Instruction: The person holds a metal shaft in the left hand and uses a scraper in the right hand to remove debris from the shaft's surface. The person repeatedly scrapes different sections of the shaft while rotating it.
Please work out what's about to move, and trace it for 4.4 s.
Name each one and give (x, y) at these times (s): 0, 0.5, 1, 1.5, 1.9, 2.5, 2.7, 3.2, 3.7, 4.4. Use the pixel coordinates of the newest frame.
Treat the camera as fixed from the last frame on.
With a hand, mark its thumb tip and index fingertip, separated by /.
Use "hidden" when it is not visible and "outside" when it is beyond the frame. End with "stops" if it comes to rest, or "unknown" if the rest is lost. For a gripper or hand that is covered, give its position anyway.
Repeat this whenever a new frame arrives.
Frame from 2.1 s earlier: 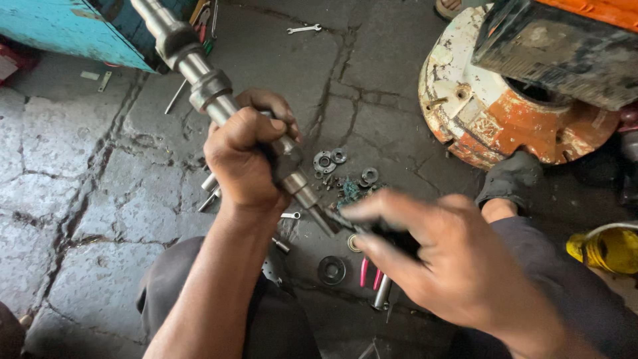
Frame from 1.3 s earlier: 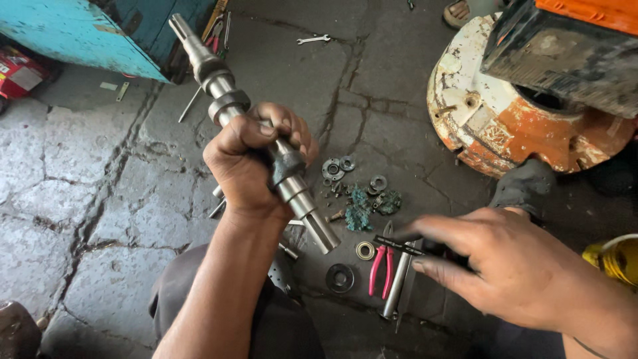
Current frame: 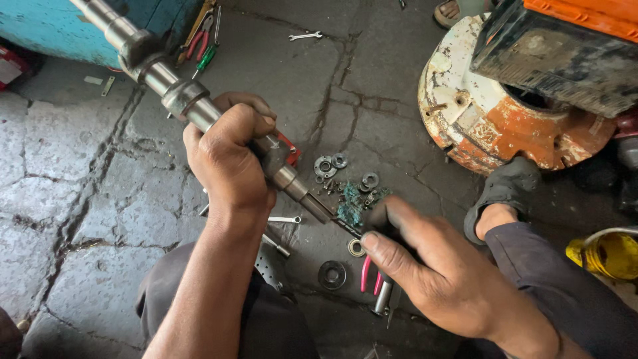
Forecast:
steel crankshaft: (211, 118) (220, 117) (199, 117) (213, 115) (218, 115) (220, 118) (203, 118) (174, 113) (203, 117) (230, 131)
flat black scraper blade with abrasive paper: (371, 236) (362, 226) (367, 224) (370, 220) (371, 217) (375, 220) (362, 217) (412, 218) (382, 212) (408, 206)
left hand: (252, 118)/(262, 115) (266, 120)/(274, 115) (248, 120)/(259, 110) (262, 118)/(269, 114) (257, 110)/(265, 108) (263, 114)/(273, 112) (250, 114)/(261, 112) (212, 105)/(222, 103) (239, 125)/(254, 119) (253, 130)/(265, 126)
right hand: (366, 241)/(369, 243) (351, 225)/(354, 232) (357, 223)/(361, 235) (349, 222)/(361, 231) (353, 218)/(363, 225) (350, 220)/(363, 227) (345, 222)/(359, 230) (395, 221)/(408, 203) (379, 216)/(354, 208) (391, 233)/(374, 205)

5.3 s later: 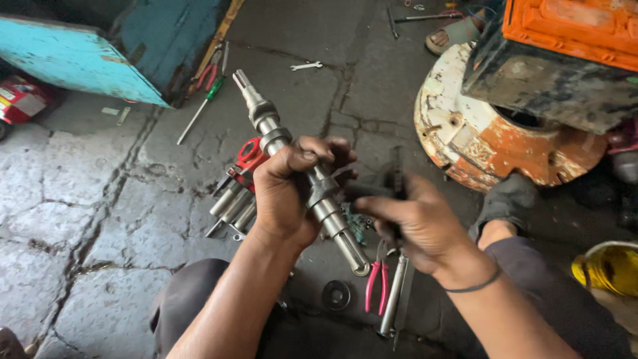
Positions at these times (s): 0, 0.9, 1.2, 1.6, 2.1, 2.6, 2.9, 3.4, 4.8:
steel crankshaft: (301, 172) (285, 143) (274, 151) (290, 157) (314, 177) (294, 153) (310, 162) (266, 151) (269, 162)
flat black scraper blade with abrasive paper: (397, 191) (407, 201) (401, 209) (400, 211) (401, 212) (399, 208) (406, 224) (376, 225) (388, 220)
left hand: (304, 160)/(324, 156) (320, 140)/(317, 138) (312, 147)/(308, 149) (323, 151)/(319, 152) (337, 162)/(332, 162) (305, 125)/(315, 142) (319, 127)/(332, 148) (280, 126)/(292, 151) (288, 140)/(296, 156)
right hand: (362, 205)/(358, 180) (393, 216)/(388, 190) (390, 216)/(385, 187) (390, 212)/(395, 200) (375, 200)/(378, 189) (387, 216)/(389, 199) (394, 228)/(400, 206) (360, 231)/(376, 225) (370, 234)/(377, 224)

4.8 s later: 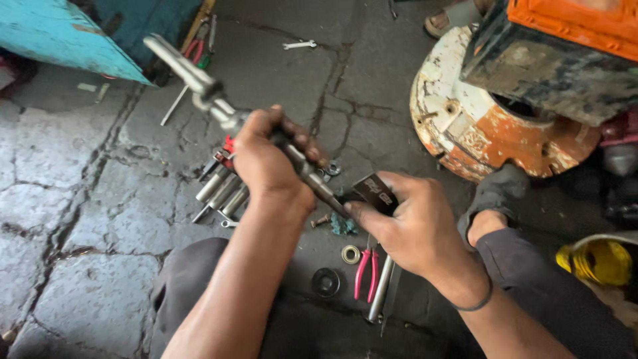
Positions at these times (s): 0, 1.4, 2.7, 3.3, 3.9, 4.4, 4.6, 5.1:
steel crankshaft: (251, 132) (244, 142) (230, 132) (221, 132) (220, 127) (227, 130) (223, 125) (228, 124)
flat black scraper blade with abrasive paper: (375, 195) (374, 208) (366, 217) (366, 224) (368, 217) (371, 223) (356, 216) (355, 215)
left hand: (272, 109)/(281, 127) (263, 118)/(272, 137) (252, 112)/(266, 133) (247, 111)/(261, 131) (245, 107)/(260, 129) (250, 112)/(266, 131) (252, 113)/(267, 133) (259, 115)/(273, 135)
right hand: (357, 209)/(364, 199) (356, 218)/(365, 208) (340, 220)/(352, 206) (342, 225)/(350, 215) (340, 223)/(348, 210) (339, 225)/(347, 207) (337, 222)/(349, 204) (343, 217)/(355, 208)

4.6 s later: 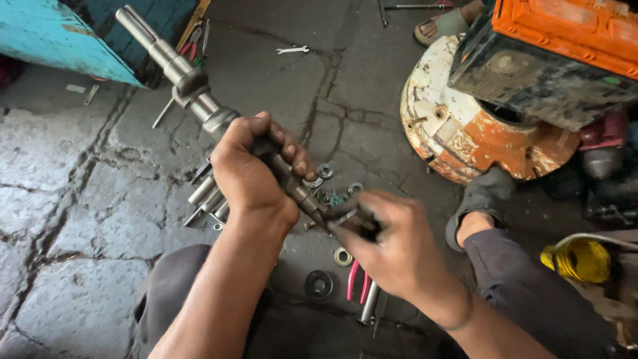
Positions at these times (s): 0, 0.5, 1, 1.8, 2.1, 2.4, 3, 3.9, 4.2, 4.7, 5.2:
steel crankshaft: (227, 128) (233, 127) (235, 134) (251, 137) (252, 138) (248, 136) (242, 134) (226, 128) (218, 127) (207, 129) (207, 127)
flat black scraper blade with abrasive paper: (357, 221) (356, 221) (410, 215) (436, 202) (441, 197) (436, 198) (405, 221) (406, 220) (395, 221) (360, 236) (354, 236)
left hand: (257, 116)/(271, 136) (264, 118)/(277, 138) (249, 116)/(264, 136) (246, 114)/(263, 137) (249, 113)/(266, 136) (244, 112)/(263, 134) (237, 111)/(256, 135) (228, 111)/(248, 133) (237, 111)/(255, 134) stops
right hand: (338, 227)/(350, 209) (344, 223)/(356, 214) (382, 237)/(384, 225) (397, 203)/(385, 210) (411, 187)/(393, 205) (405, 195)/(386, 204) (367, 231)/(361, 211) (362, 232)/(360, 212) (353, 231)/(351, 219) (337, 229)/(345, 213) (329, 219)/(337, 206)

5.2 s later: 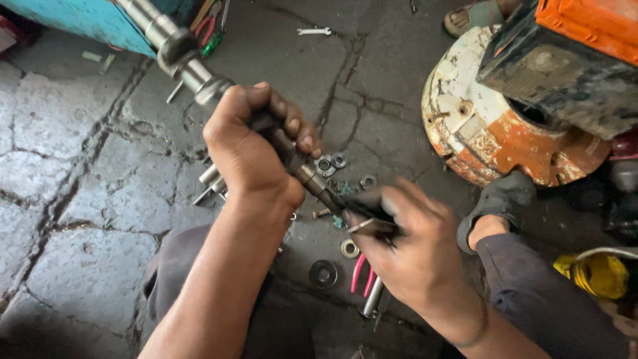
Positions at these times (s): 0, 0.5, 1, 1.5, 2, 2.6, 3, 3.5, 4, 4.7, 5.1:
steel crankshaft: (223, 102) (225, 101) (232, 103) (227, 95) (236, 106) (243, 109) (238, 112) (250, 103) stops
flat black scraper blade with abrasive paper: (373, 226) (375, 213) (376, 214) (380, 214) (387, 224) (391, 219) (389, 220) (462, 188) (451, 189) (425, 211) (380, 228)
right hand: (347, 208)/(357, 194) (354, 214)/(361, 201) (353, 213)/(361, 202) (350, 209)/(361, 198) (356, 211)/(364, 200) (355, 209)/(363, 198) (360, 206)/(371, 194) (413, 196)/(412, 197) (424, 186)/(401, 198) (378, 208)/(382, 206) (350, 212)/(367, 202)

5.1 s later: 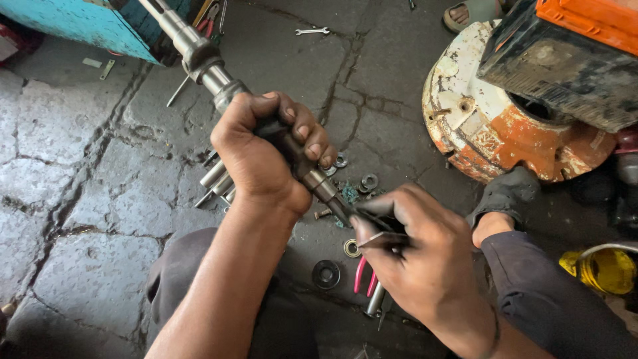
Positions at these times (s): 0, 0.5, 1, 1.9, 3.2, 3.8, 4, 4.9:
steel crankshaft: (245, 112) (246, 109) (238, 104) (230, 110) (233, 107) (223, 107) (223, 100) (255, 109)
flat black scraper blade with abrasive paper: (384, 237) (392, 228) (380, 214) (379, 222) (367, 222) (377, 239) (374, 225) (462, 191)
left hand: (266, 95)/(281, 118) (274, 100)/(289, 120) (267, 98)/(284, 119) (267, 99)/(280, 120) (274, 104)/(289, 119) (262, 98)/(277, 116) (261, 98)/(279, 117) (247, 86)/(271, 112)
right hand: (353, 221)/(369, 210) (355, 216)/(365, 200) (353, 211)/(363, 197) (356, 211)/(366, 197) (357, 214)/(364, 198) (352, 214)/(359, 195) (350, 208)/(356, 186) (415, 190)/(407, 196)

